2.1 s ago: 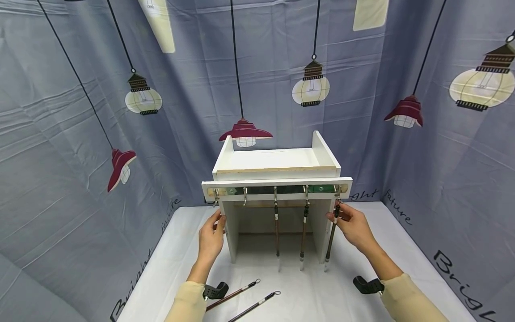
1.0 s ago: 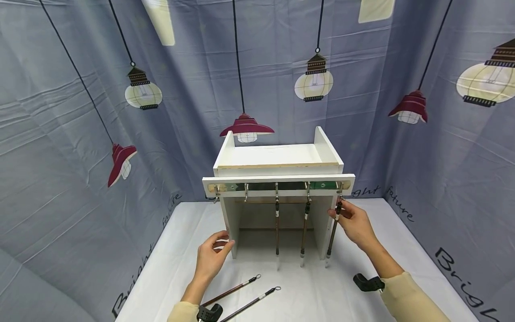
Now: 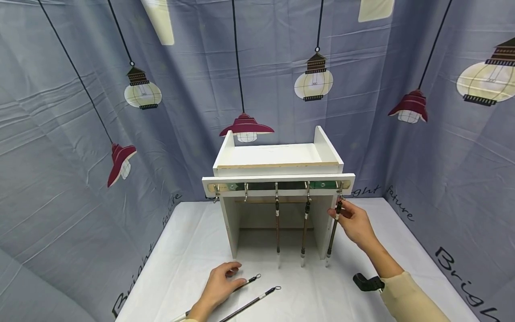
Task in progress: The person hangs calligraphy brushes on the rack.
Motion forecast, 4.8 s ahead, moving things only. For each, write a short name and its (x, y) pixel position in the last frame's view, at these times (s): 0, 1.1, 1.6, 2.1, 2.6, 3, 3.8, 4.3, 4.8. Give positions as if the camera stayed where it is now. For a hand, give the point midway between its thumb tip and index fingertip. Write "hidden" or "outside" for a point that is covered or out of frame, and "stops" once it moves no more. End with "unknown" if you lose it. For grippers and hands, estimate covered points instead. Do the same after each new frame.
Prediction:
brown calligraphy brush: (221, 296) (221, 296) (220, 295) (219, 295) (219, 292) (218, 289) (223, 274) (226, 266) (230, 262)
left hand: (250, 274) (249, 282) (251, 285) (251, 284) (251, 281) (252, 275) (254, 262) (256, 255) (255, 249)

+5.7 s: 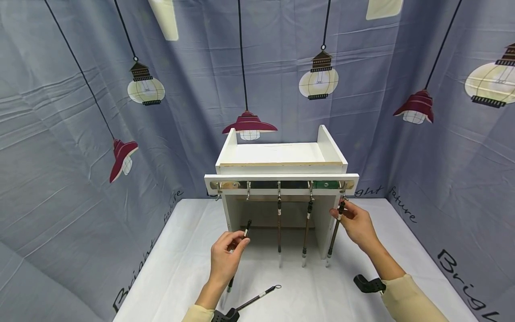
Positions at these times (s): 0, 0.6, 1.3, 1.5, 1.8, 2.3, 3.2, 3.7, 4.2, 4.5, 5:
brown calligraphy brush: (238, 256) (241, 250) (243, 241) (243, 239) (243, 238) (243, 237) (246, 234) (250, 231) stops
left hand: (254, 239) (253, 233) (254, 226) (254, 225) (254, 224) (255, 223) (256, 221) (259, 220) (257, 225) (253, 228) (255, 235)

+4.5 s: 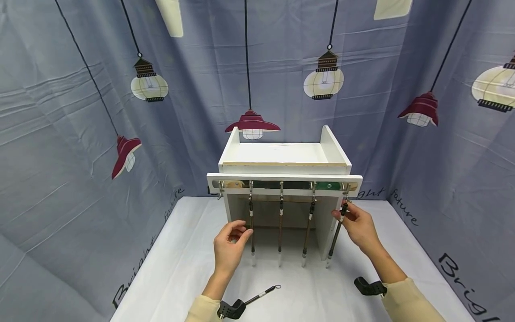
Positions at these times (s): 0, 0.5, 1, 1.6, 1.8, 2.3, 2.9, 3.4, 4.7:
left hand: (255, 228) (256, 234) (260, 244) (264, 255) (266, 259) (267, 269) (267, 282) (270, 289) (270, 285)

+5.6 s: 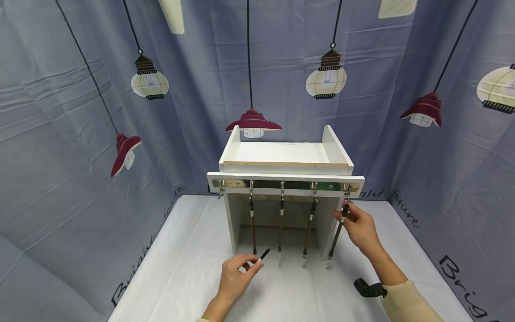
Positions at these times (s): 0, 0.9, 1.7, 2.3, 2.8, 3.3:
dark calligraphy brush: (241, 280) (240, 266) (238, 260) (225, 243) stops
left hand: (268, 263) (264, 247) (255, 235) (234, 221) (228, 220) (228, 218)

